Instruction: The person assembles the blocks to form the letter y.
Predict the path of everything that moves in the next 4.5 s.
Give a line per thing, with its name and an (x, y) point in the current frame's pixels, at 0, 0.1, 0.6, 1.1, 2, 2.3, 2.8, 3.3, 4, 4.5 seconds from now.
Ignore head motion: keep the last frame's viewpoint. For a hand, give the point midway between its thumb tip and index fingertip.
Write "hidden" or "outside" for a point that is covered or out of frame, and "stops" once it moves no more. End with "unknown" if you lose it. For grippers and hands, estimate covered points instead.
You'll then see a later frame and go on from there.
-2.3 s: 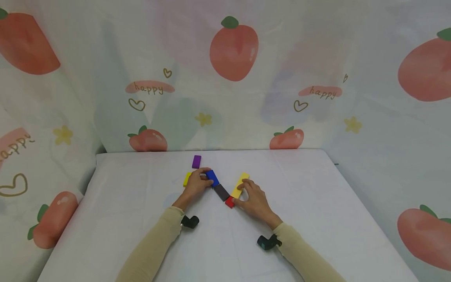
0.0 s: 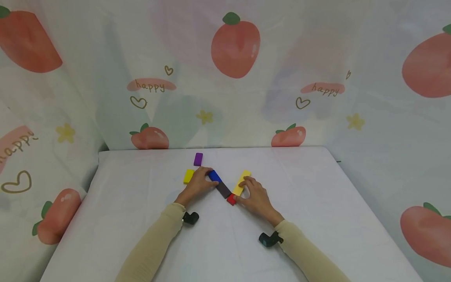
left hand: (223, 175) (223, 176) (223, 175) (223, 175) (211, 162) (209, 158) (207, 155) (206, 156) stops

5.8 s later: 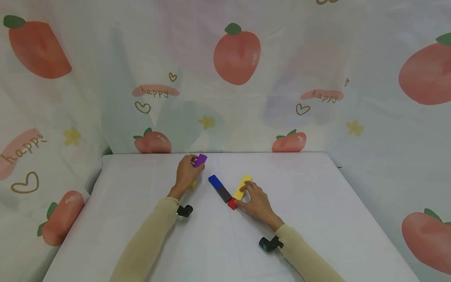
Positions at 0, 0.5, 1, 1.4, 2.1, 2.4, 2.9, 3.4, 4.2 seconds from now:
purple block: (200, 161) (201, 164) (204, 172) (207, 179) (213, 191) (214, 194) (218, 199) (220, 205) (224, 210)
left hand: (209, 161) (211, 165) (213, 173) (216, 179) (222, 192) (224, 194) (228, 200) (229, 206) (233, 212)

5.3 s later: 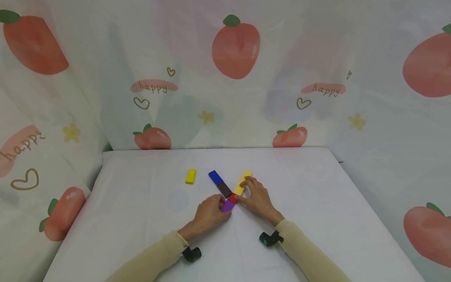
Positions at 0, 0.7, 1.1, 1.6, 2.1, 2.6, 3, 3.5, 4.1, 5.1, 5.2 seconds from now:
left hand: (236, 208) (237, 207) (237, 205) (237, 205) (238, 205) (238, 206) (234, 202) (217, 189) (207, 180) (198, 172) (197, 172)

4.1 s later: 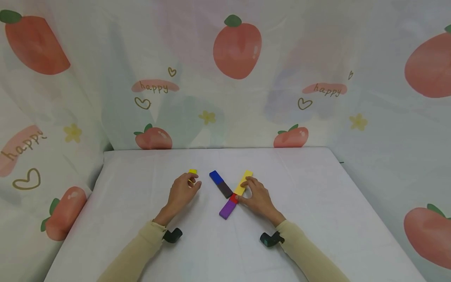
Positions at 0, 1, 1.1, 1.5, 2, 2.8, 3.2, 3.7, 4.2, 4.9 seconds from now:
short bright yellow block: (192, 172) (192, 172) (192, 172) (192, 175) (192, 174) (192, 176) (193, 179) (198, 184) (201, 192) (207, 203)
left hand: (208, 180) (198, 172) (198, 172) (198, 172) (201, 174) (201, 178) (202, 179) (207, 185) (211, 193) (217, 204)

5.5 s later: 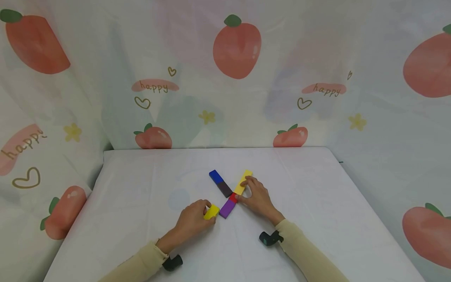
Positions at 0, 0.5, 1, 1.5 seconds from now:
short bright yellow block: (211, 211) (214, 217) (217, 221) (217, 220)
left hand: (221, 213) (224, 219) (226, 222) (228, 221)

